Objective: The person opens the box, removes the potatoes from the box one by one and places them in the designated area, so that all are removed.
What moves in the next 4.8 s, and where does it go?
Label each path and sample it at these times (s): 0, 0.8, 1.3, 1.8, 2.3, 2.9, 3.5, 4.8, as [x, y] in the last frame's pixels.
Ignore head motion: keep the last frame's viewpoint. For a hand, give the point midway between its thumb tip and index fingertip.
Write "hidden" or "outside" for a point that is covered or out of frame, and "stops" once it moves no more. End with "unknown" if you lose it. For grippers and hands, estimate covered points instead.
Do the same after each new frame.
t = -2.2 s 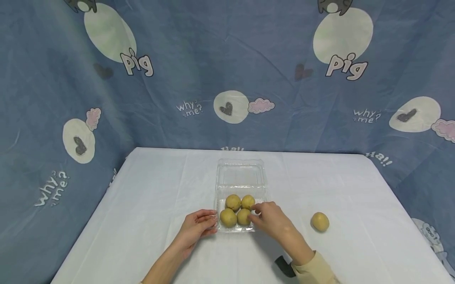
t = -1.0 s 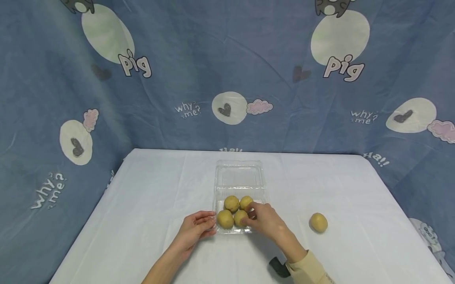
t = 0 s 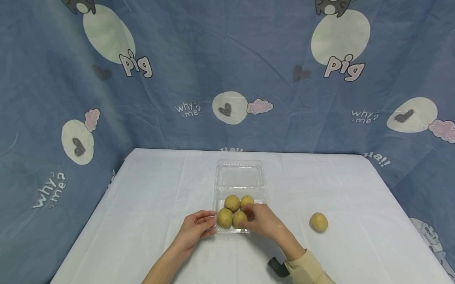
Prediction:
small yellow potato: [240, 219] [240, 219] [241, 217] [242, 214] [245, 215] [250, 216] [257, 218] [269, 229]
right hand: [233, 218] [230, 216] [231, 215] [233, 212] [236, 212] [241, 214] [248, 216] [259, 226]

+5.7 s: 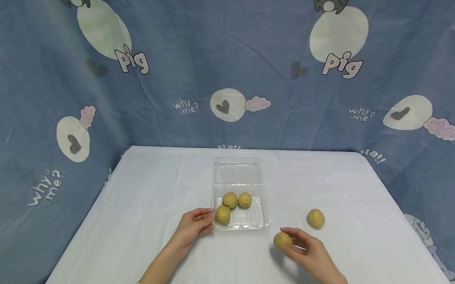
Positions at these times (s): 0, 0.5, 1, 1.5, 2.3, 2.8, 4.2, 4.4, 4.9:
small yellow potato: [283, 241] [293, 244] [303, 247] [312, 249] [323, 247] [324, 243] [329, 232] stops
right hand: [273, 237] [283, 241] [293, 242] [301, 244] [313, 242] [316, 236] [323, 226] [324, 225] [328, 227]

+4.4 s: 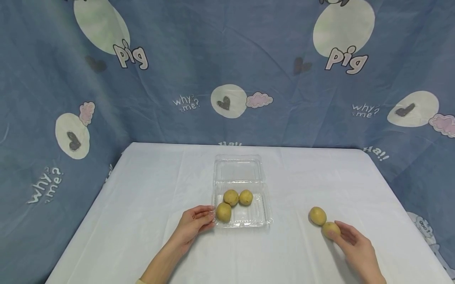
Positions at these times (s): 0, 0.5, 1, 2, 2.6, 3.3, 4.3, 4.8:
right hand: [325, 224] [329, 225] [331, 225] [340, 237] [327, 243] [298, 240] [276, 226] [269, 219]

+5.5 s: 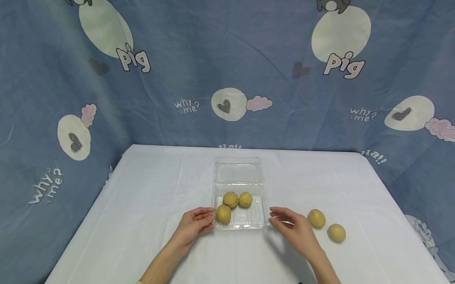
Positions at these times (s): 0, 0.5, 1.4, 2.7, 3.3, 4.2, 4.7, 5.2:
right hand: [263, 214] [259, 211] [252, 208] [246, 200] [244, 197] [242, 195] [239, 197] [237, 200]

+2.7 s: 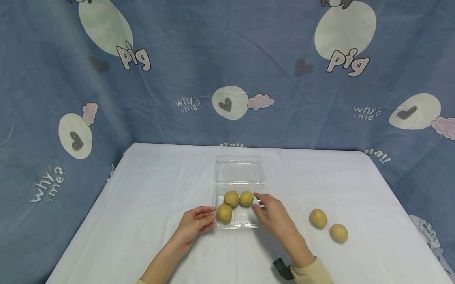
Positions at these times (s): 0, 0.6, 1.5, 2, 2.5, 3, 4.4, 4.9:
right hand: [247, 199] [245, 197] [243, 195] [240, 196] [238, 199] [236, 201] [237, 202] [241, 203]

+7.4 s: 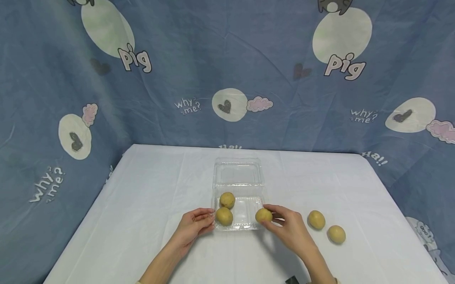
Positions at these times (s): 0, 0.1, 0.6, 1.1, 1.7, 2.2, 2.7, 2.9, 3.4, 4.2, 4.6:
small yellow potato: [264, 216] [264, 216] [270, 218] [276, 221] [283, 226] [288, 231] [295, 236] [299, 237] [303, 241] [310, 243] [315, 244]
right hand: [255, 214] [256, 214] [261, 216] [268, 219] [275, 224] [281, 228] [287, 232] [290, 233] [295, 236] [302, 239] [307, 240]

